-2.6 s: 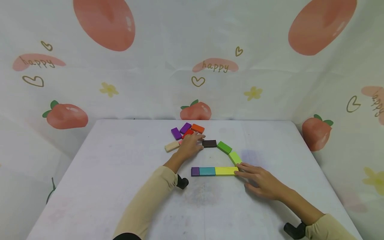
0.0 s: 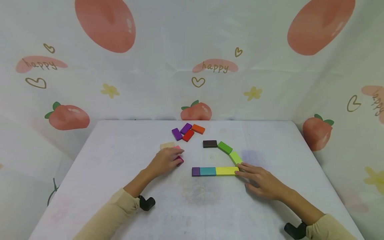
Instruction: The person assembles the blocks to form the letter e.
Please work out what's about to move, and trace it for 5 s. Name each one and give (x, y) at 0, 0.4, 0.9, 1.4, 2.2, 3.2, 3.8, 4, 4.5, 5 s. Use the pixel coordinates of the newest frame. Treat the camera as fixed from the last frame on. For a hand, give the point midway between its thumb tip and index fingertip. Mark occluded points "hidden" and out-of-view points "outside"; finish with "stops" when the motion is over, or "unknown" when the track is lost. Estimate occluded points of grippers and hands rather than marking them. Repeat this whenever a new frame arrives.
beige rectangular block: (167, 145) (167, 145) (167, 146) (166, 143) (186, 144) (195, 147) stops
left hand: (180, 157) (166, 145) (161, 145) (158, 140) (180, 141) (191, 148) (192, 151) stops

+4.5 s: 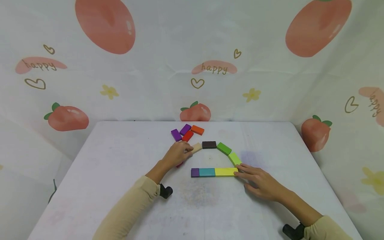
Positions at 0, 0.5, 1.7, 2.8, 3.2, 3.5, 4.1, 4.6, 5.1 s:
red rectangular block: (188, 136) (188, 136) (188, 136) (188, 136) (188, 136) (188, 136) (188, 136) (183, 138) (187, 149)
left hand: (192, 152) (192, 152) (192, 152) (189, 146) (184, 137) (184, 136) (184, 135) (180, 137) (183, 149)

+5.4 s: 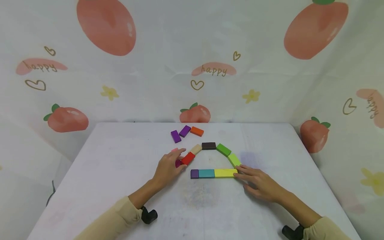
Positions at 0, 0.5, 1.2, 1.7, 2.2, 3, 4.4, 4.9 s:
left hand: (184, 159) (185, 164) (186, 166) (185, 167) (186, 166) (186, 164) (171, 134) (168, 135)

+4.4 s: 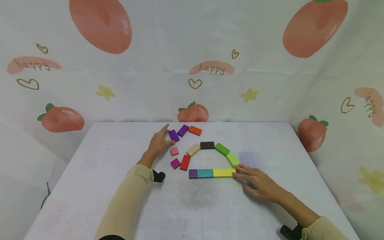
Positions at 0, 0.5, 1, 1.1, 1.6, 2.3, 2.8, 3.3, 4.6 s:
purple rectangular block: (173, 135) (170, 137) (172, 144) (174, 146) (181, 163) (183, 179) stops
left hand: (169, 133) (166, 134) (168, 142) (169, 144) (177, 161) (180, 178) (182, 180) stops

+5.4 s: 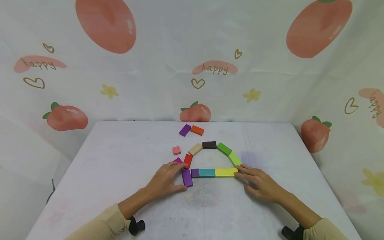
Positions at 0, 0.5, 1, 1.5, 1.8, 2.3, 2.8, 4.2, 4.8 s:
purple rectangular block: (185, 130) (185, 130) (185, 130) (185, 130) (185, 130) (185, 129) (185, 129) (196, 159) (200, 185)
left hand: (186, 178) (183, 149) (180, 131) (180, 126) (181, 126) (181, 127) (180, 127) (192, 154) (197, 179)

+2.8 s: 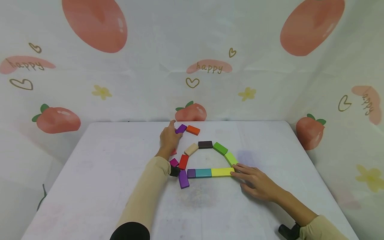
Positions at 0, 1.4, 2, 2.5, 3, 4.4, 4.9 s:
purple rectangular block: (181, 129) (192, 160) (196, 186) (196, 195) (193, 196) stops
left hand: (176, 127) (187, 155) (193, 180) (193, 188) stops

